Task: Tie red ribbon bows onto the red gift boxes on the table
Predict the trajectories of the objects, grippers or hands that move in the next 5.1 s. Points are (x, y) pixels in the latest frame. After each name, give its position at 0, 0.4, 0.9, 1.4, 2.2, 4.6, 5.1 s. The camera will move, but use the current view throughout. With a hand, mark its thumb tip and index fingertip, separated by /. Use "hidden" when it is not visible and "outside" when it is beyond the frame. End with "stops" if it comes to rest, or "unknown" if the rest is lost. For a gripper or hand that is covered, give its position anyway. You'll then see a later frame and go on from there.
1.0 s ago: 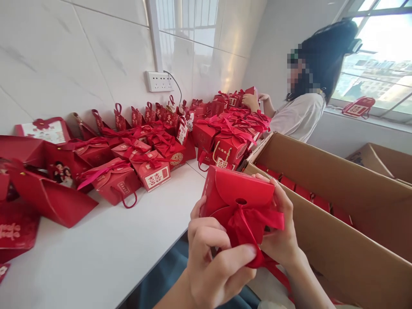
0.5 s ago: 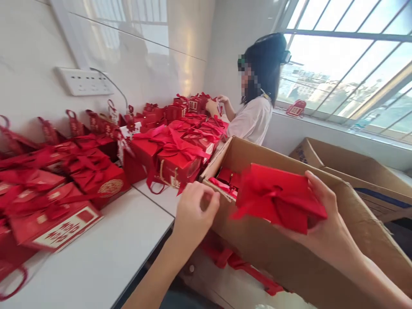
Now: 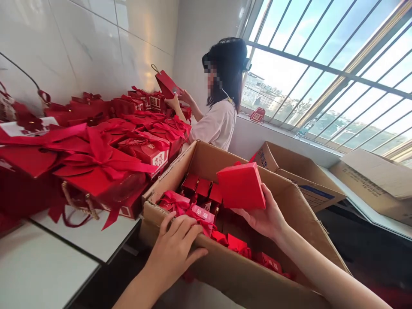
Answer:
red gift box with tied bow: (241, 186) (242, 190) (246, 193) (242, 195) (243, 202) hidden hidden
left hand: (204, 239)/(202, 232) (206, 234)/(203, 229) (206, 233)/(203, 230) (235, 208)/(218, 179) (212, 218)/(214, 200) (229, 252)/(226, 223) outside
right hand: (260, 182)/(242, 187) (258, 186)/(242, 191) (253, 189)/(242, 194) (250, 193)/(238, 199) (252, 194)/(240, 203) unknown

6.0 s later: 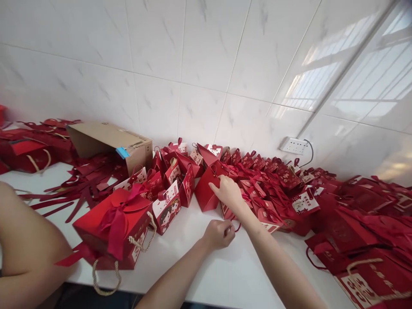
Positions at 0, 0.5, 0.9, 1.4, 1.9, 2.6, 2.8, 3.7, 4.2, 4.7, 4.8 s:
tapered red gift box with loop strap: (207, 191) (258, 226) (252, 256) (250, 258) (206, 184) (207, 180) stops
small red gift box with rope handle: (117, 223) (117, 223) (117, 223) (117, 223) (117, 223) (117, 223) (120, 223) (253, 252) (256, 250) (259, 255) (262, 255)
red satin ribbon: (117, 215) (117, 215) (117, 215) (117, 215) (117, 215) (117, 215) (116, 216) (256, 245) (255, 245) (259, 247) (260, 245)
left hand: (230, 227)/(230, 234) (232, 219)/(227, 225) (254, 239)/(258, 224) (256, 227)/(254, 230) (206, 210)/(207, 209) (209, 212)/(214, 211) (207, 212)/(211, 212) (220, 221)/(222, 220) (243, 239)/(240, 239) (238, 244)/(230, 258) (226, 237)/(217, 247)
right hand: (212, 182)/(216, 180) (294, 215)/(294, 212) (278, 247)/(274, 241) (267, 254)/(266, 237) (213, 183)/(216, 176) (231, 254)/(226, 253) (120, 276)/(148, 207) (285, 264)/(285, 248) (277, 243)/(273, 248) (288, 241)/(286, 256) (294, 240)/(294, 257)

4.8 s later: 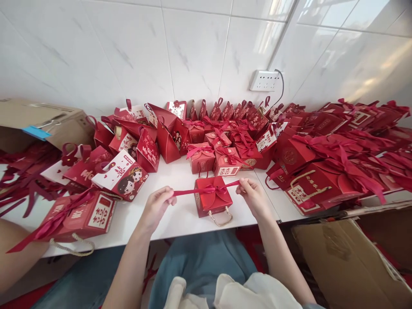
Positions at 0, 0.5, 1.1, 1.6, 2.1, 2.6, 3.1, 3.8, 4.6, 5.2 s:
small red gift box with rope handle: (213, 197) (207, 195) (208, 198) (208, 200) (225, 196) (227, 192) stops
red satin ribbon: (211, 190) (207, 187) (208, 189) (210, 190) (229, 155) (227, 187) (223, 181) (227, 186) (228, 187) (223, 174)
left hand: (175, 192)/(169, 202) (138, 184)/(132, 195) (142, 155)/(141, 160) (166, 112)/(173, 127) (224, 111)/(234, 117) (220, 182)/(219, 185) (219, 183)/(219, 185) (221, 184)/(221, 183) (222, 183)/(223, 186) (212, 167)/(212, 170)
right hand: (240, 178)/(242, 190) (275, 176)/(279, 187) (282, 202)/(289, 217) (276, 183)/(270, 193) (247, 123)/(239, 140) (249, 181)/(248, 187) (228, 183)/(227, 185) (232, 182)/(230, 184) (231, 185)/(235, 189) (232, 180)/(241, 187)

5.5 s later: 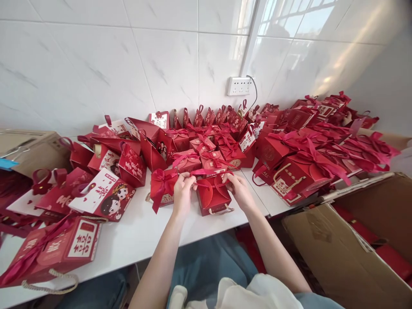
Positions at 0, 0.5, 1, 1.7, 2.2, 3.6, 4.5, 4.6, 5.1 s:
small red gift box with rope handle: (213, 194) (214, 195) (215, 197) (215, 198) (216, 195) (214, 197) (215, 201) (215, 202) (213, 205)
red satin ribbon: (210, 174) (214, 186) (213, 188) (214, 189) (220, 188) (213, 188) (212, 192) (213, 193) (208, 195)
left hand: (194, 176)/(191, 177) (170, 179)/(168, 175) (169, 184)/(159, 173) (146, 197)/(148, 185) (188, 197)/(188, 201) (195, 189)/(192, 199) (190, 209)/(187, 213) (188, 212)/(185, 216) (175, 215)/(162, 224)
right hand: (226, 173)/(226, 185) (254, 164)/(255, 165) (276, 156)/(265, 165) (285, 138)/(264, 147) (262, 176)/(259, 174) (233, 189)/(234, 192) (228, 188)/(229, 193) (230, 187)/(233, 187) (245, 165)/(246, 166)

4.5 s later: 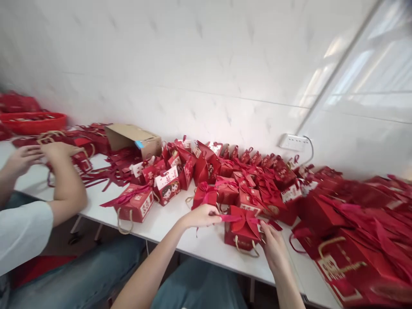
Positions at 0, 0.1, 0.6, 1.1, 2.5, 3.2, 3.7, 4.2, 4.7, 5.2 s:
small red gift box with rope handle: (243, 228) (243, 229) (242, 227) (250, 218) (253, 216) (253, 214) (254, 216) (251, 217) (254, 214) (246, 219)
red satin ribbon: (243, 219) (243, 220) (241, 217) (250, 207) (257, 180) (256, 193) (257, 197) (255, 196) (255, 190) (247, 212)
left hand: (221, 220)/(217, 223) (220, 222)/(216, 224) (213, 214)/(201, 217) (233, 181)/(231, 189) (257, 176)/(259, 179) (263, 185)/(264, 190) (258, 191)/(263, 196) (257, 189)/(263, 194) (251, 186)/(255, 187) (210, 198)/(208, 201)
right hand: (260, 221)/(259, 229) (263, 223)/(265, 227) (285, 208)/(285, 211) (279, 191)/(278, 183) (266, 179)/(266, 170) (263, 196)/(257, 191) (258, 197)/(253, 198) (256, 199)/(253, 196) (268, 185)/(272, 185) (296, 216)/(310, 220)

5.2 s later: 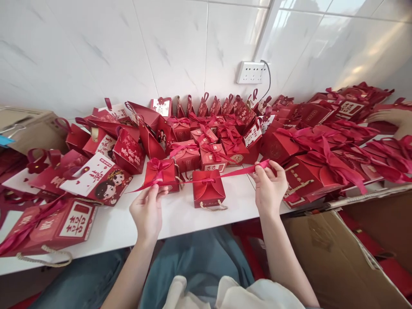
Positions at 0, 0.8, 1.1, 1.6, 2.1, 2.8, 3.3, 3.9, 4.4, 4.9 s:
left hand: (159, 184)/(159, 187) (155, 186)/(150, 184) (193, 185)/(190, 186) (195, 185)/(185, 196) (194, 183)/(182, 190) (191, 186)/(182, 194) (192, 185)/(183, 194) (192, 190)/(194, 189) (202, 174)/(199, 183) (189, 185)/(194, 186)
right hand: (257, 165)/(269, 163) (251, 178)/(253, 173) (220, 184)/(220, 180) (226, 177)/(223, 183) (223, 177)/(226, 185) (225, 181)/(230, 190) (225, 184)/(227, 191) (210, 176)/(206, 177) (209, 178)/(208, 171) (210, 177)/(208, 175)

